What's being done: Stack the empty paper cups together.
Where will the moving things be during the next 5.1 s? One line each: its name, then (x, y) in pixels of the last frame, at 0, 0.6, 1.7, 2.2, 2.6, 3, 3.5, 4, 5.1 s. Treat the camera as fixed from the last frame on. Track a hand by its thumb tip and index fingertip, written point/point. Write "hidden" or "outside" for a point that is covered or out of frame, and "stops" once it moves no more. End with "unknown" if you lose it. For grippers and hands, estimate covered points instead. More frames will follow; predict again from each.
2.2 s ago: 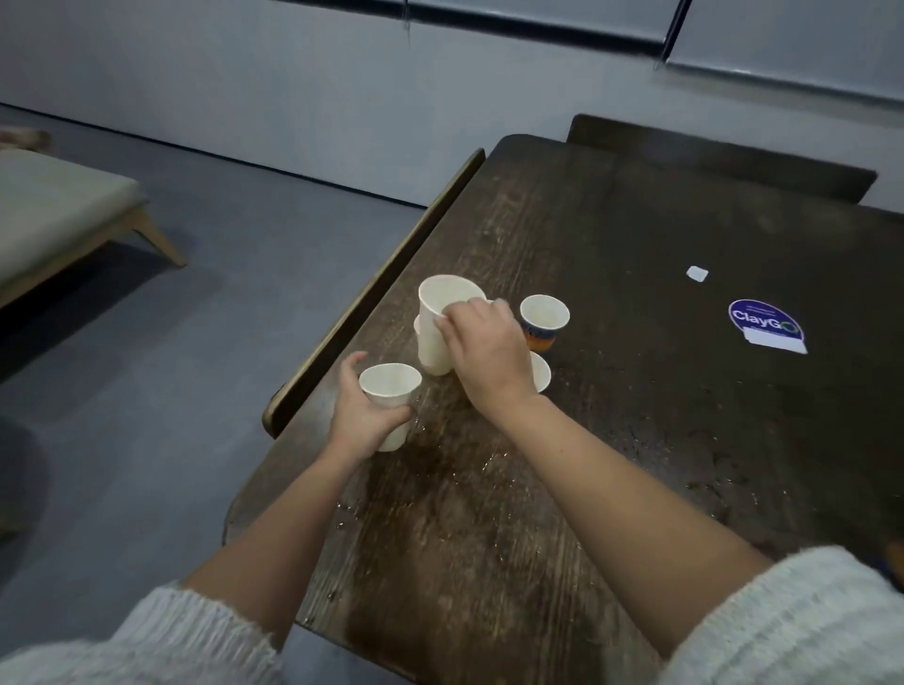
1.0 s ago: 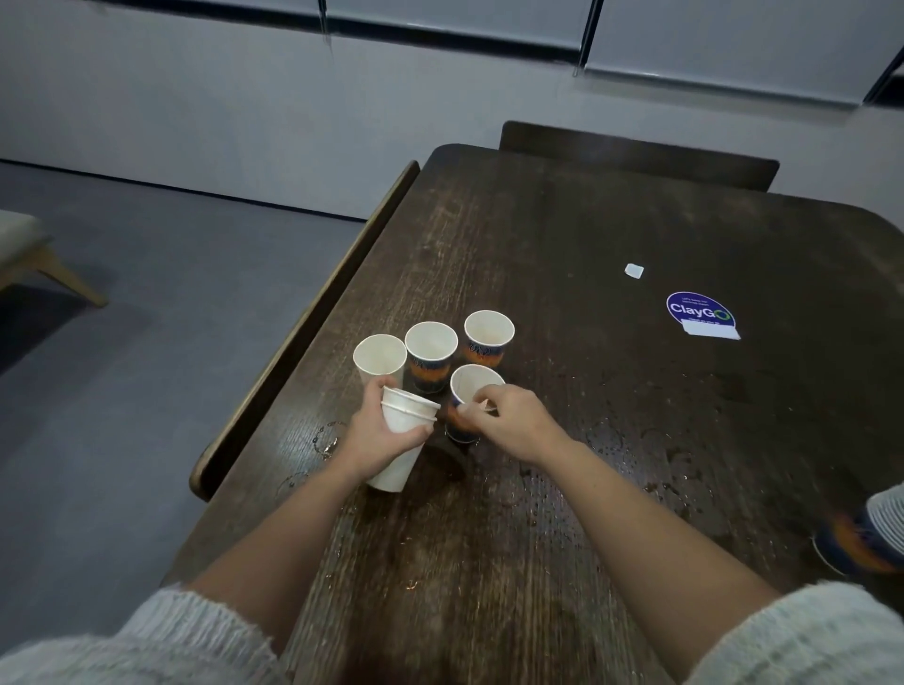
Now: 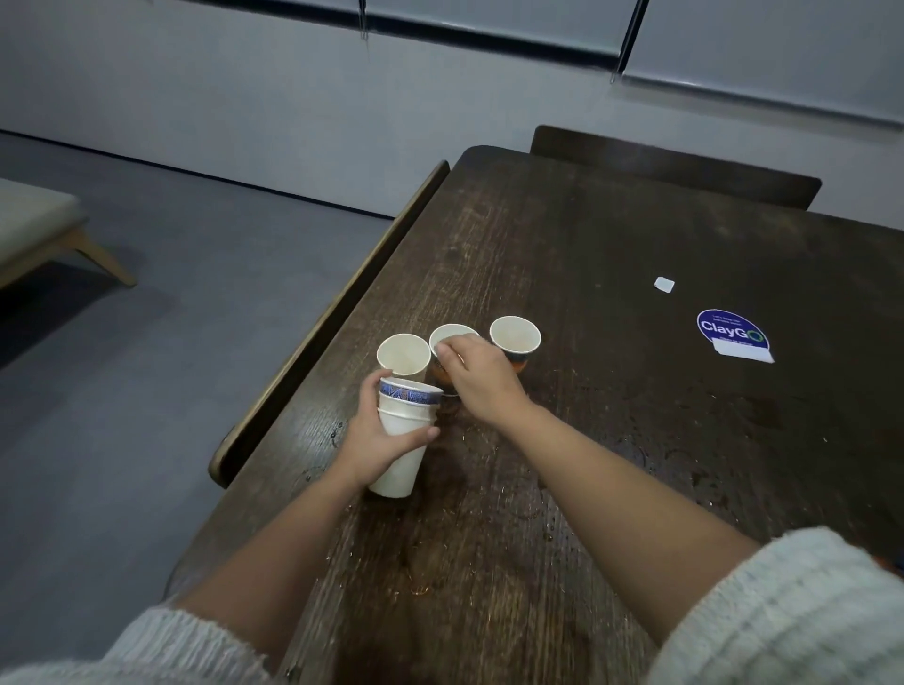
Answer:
white paper cup: (400, 455) (367, 457) (395, 435) (394, 442) (401, 443) (404, 430) (412, 434) (460, 432) outside
white paper cup: (407, 408) (372, 409) (399, 389) (401, 397) (411, 396) (414, 388) (424, 394) (474, 394) outside
blue and orange paper cup: (410, 394) (373, 395) (400, 377) (402, 384) (412, 385) (415, 377) (427, 383) (478, 381) outside
white paper cup: (404, 362) (407, 366) (401, 368) (403, 374) (413, 377) (417, 369) (430, 375) (481, 373) outside
blue and orange paper cup: (452, 352) (452, 352) (452, 352) (457, 375) (429, 337) (420, 355) (433, 364) (484, 363) outside
blue and orange paper cup: (513, 343) (513, 343) (513, 343) (513, 343) (513, 343) (513, 343) (506, 364) (489, 347) outside
left hand: (441, 433)/(394, 372) (404, 431)/(356, 379) (433, 413)/(386, 359) (433, 418)/(387, 364) (440, 422)/(388, 352) (447, 408)/(401, 333) (452, 416)/(411, 342) (504, 423)/(450, 336) outside
right hand: (441, 344)/(435, 348) (420, 370)/(418, 365) (421, 345)/(419, 362) (460, 381)/(463, 382) (439, 326)/(445, 353) (425, 344)/(423, 367) (504, 372)/(506, 374) (499, 342)/(500, 362) outside

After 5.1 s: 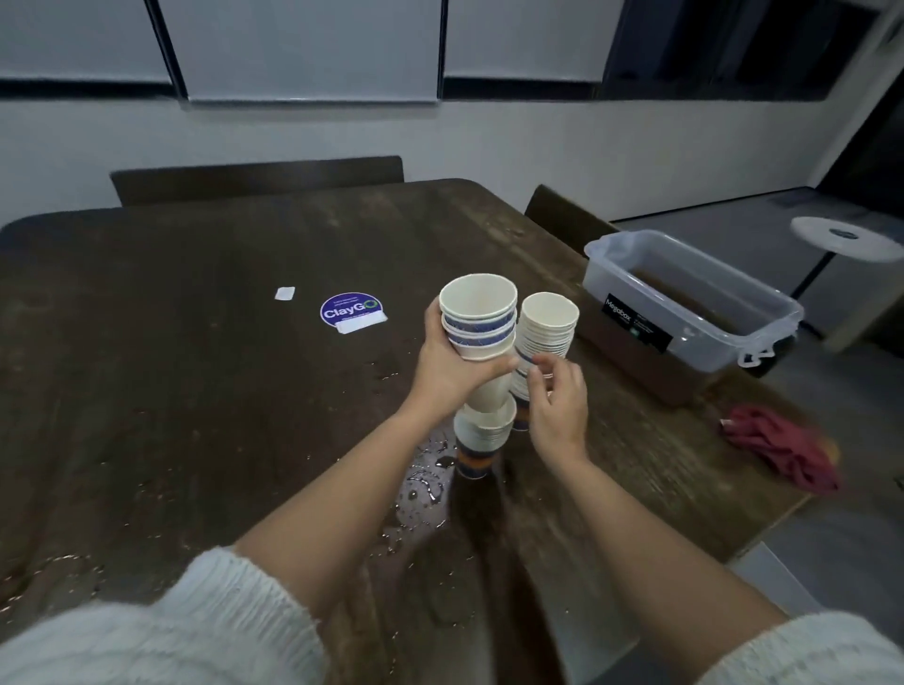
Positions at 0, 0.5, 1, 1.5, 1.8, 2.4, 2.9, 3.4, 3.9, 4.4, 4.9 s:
short stack of paper cups: (482, 436) (483, 414) (475, 405) (476, 399) (538, 410) (847, 469) (891, 523) (773, 543) (752, 569) (726, 558) (734, 556)
tall stack of paper cups: (541, 353) (541, 353) (537, 353) (552, 360) (645, 375) outside outside (849, 558) (790, 564) (751, 548) (750, 575)
left hand: (513, 365)/(454, 301) (511, 454)/(464, 381) (502, 441)/(463, 384) (502, 436)/(467, 380) (563, 453)/(532, 394) (872, 530)/(842, 453) outside/(879, 508) (810, 570)/(768, 544) (774, 589)/(755, 564) (746, 594)/(737, 547) (756, 582)/(754, 556)
right hand: (533, 369)/(532, 361) (533, 412)/(523, 403) (512, 408)/(545, 369) (521, 399)/(559, 365) (602, 415)/(645, 382) outside outside (818, 559)/(837, 558) (770, 569)/(797, 562) (752, 569)/(773, 555) (788, 587)/(779, 573)

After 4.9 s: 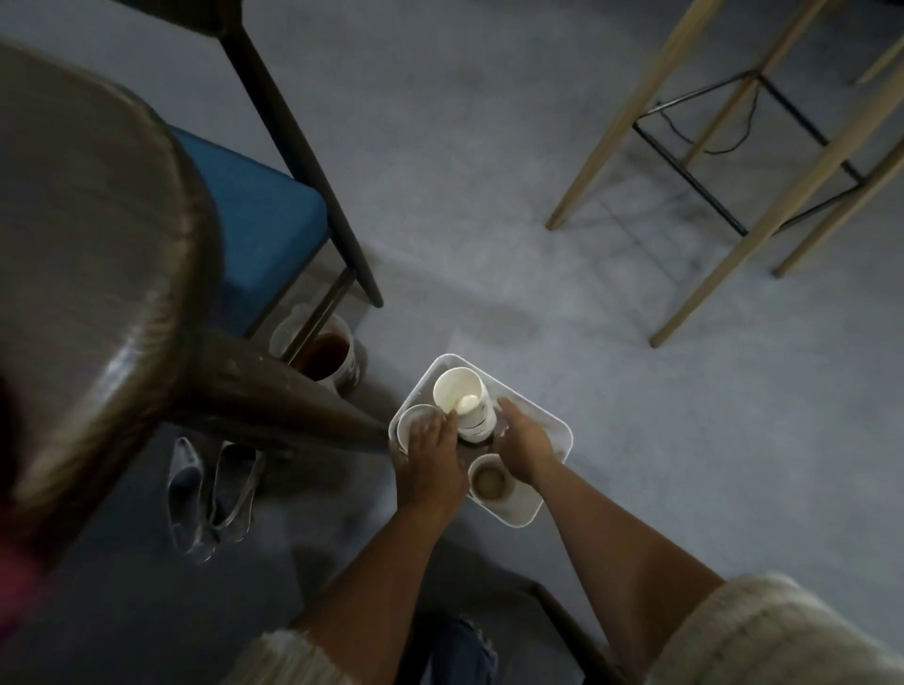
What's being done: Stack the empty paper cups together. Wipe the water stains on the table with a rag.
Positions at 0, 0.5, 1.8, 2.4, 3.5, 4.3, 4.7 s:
red rag: (14, 582) (14, 582) outside outside outside outside outside
left hand: (459, 453)/(453, 404) (497, 382)/(504, 332) unknown
right hand: (501, 433)/(494, 405) (571, 364)/(519, 351) unknown

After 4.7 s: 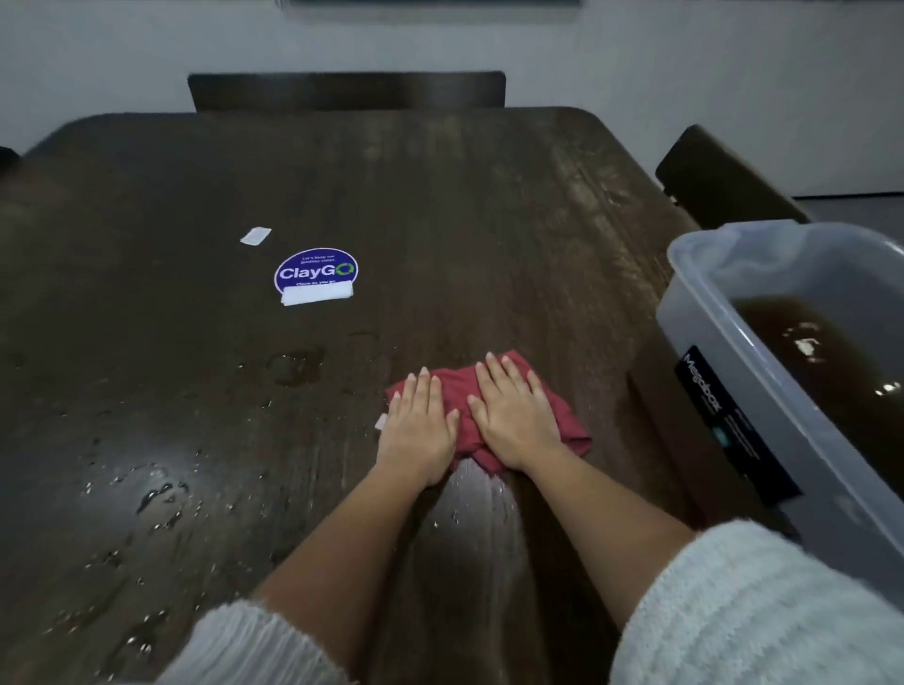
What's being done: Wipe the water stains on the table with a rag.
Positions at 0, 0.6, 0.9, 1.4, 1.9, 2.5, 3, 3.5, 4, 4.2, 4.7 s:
red rag: (477, 411) outside outside outside (506, 475) (425, 281) (393, 409) outside outside outside outside
left hand: (453, 404)/(432, 371) outside outside/(451, 669) outside (503, 477)/(478, 433) (417, 285)/(399, 267) (385, 425)/(367, 390) outside outside outside outside
right hand: (471, 392)/(480, 358) outside outside/(532, 671) outside/(571, 645) (512, 457)/(548, 421) (424, 272)/(441, 251) (395, 403)/(414, 364) outside outside outside outside/(401, 647)

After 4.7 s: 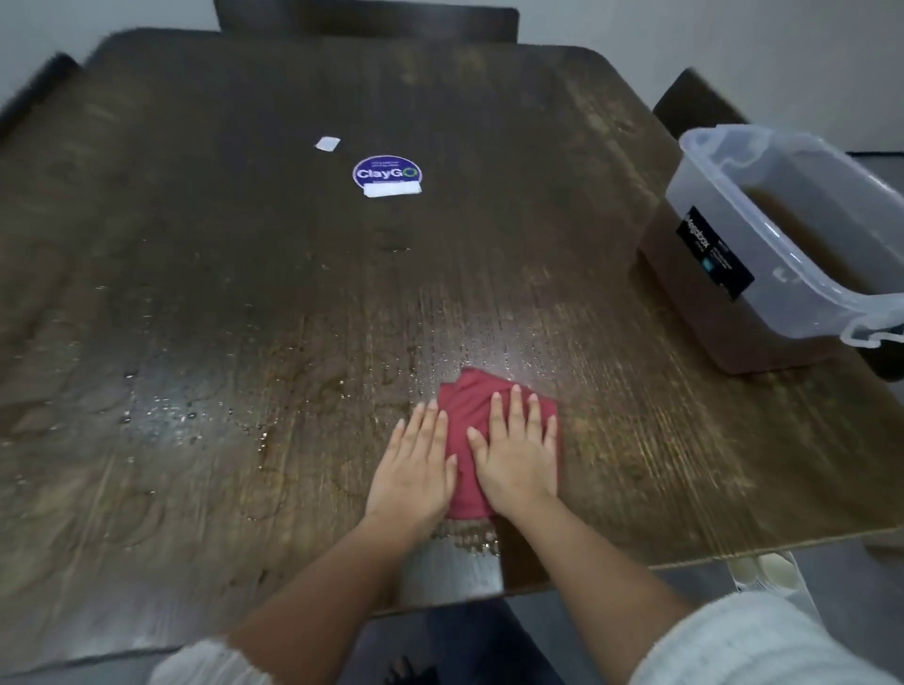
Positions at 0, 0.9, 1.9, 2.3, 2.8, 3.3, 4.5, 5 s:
red rag: (477, 442) (417, 219) (342, 435) (321, 440) (312, 360) (250, 363) (347, 373) (362, 369)
left hand: (454, 454)/(443, 399) (401, 207)/(388, 188) (319, 440)/(316, 426) (304, 404)/(294, 396) (261, 310)/(283, 301) (255, 249)/(246, 226) (233, 318)/(241, 293) (344, 350)/(294, 326)
right hand: (478, 422)/(502, 389) (413, 204)/(431, 190) (352, 403)/(366, 389) (361, 412)/(366, 397) (333, 300)/(336, 269) (298, 201)/(292, 194) (469, 317)/(491, 298) (390, 343)/(446, 324)

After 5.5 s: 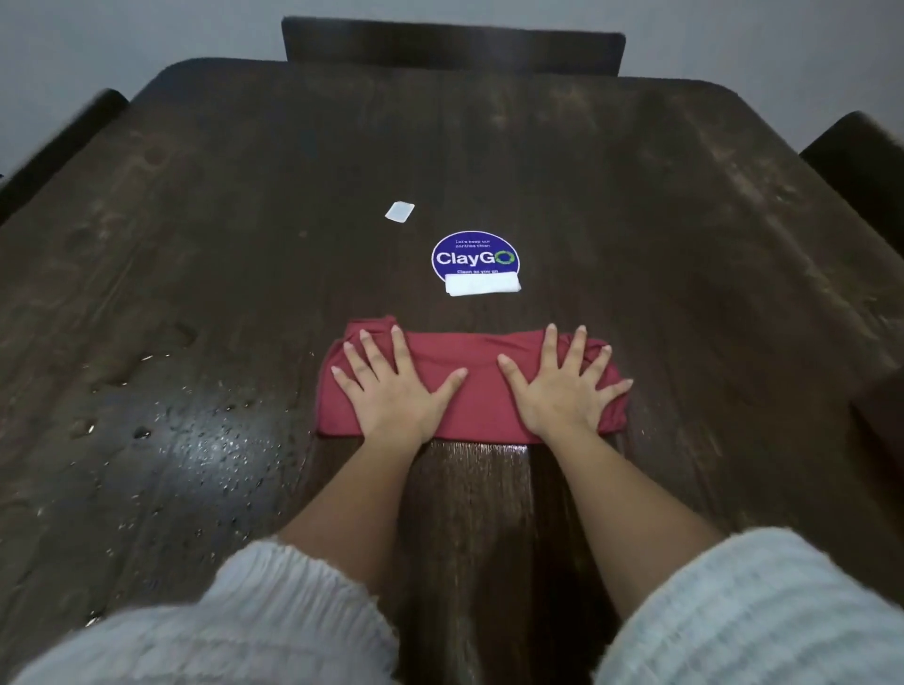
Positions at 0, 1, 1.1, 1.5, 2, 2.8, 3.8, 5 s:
red rag: (472, 386) (367, 354) (344, 352) (292, 381) (273, 339) (38, 398) outside outside
left hand: (462, 367)/(389, 325) (336, 338)/(290, 309) (312, 340)/(267, 313) (257, 366)/(216, 350) (240, 323)/(189, 299) outside outside outside
right hand: (504, 353)/(555, 322) (405, 318)/(460, 290) (383, 314)/(424, 283) (340, 342)/(358, 306) (296, 307)/(363, 276) (69, 368)/(153, 324) outside outside/(102, 662)

